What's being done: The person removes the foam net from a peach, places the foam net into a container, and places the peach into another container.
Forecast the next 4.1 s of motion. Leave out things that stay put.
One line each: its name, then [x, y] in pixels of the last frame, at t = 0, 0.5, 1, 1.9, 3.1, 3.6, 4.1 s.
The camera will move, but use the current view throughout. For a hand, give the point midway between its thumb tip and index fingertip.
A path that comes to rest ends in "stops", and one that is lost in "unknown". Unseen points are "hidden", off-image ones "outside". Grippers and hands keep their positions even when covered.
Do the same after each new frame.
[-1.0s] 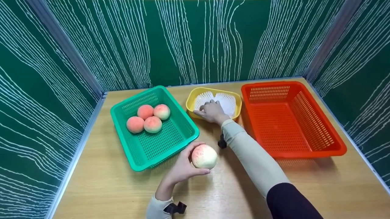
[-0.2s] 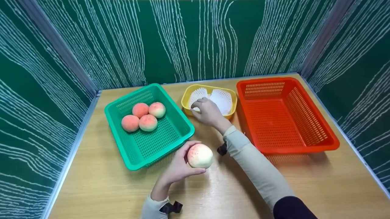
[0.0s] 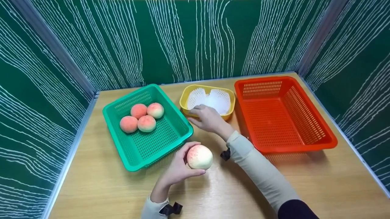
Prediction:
pale cream and pink peach: [199, 157] [200, 159] [191, 153] [147, 105] [143, 107] [143, 107] hidden
left hand: [210, 156] [210, 158] [202, 151] [157, 105] [151, 105] [152, 105] unknown
right hand: [195, 116] [197, 134] stops

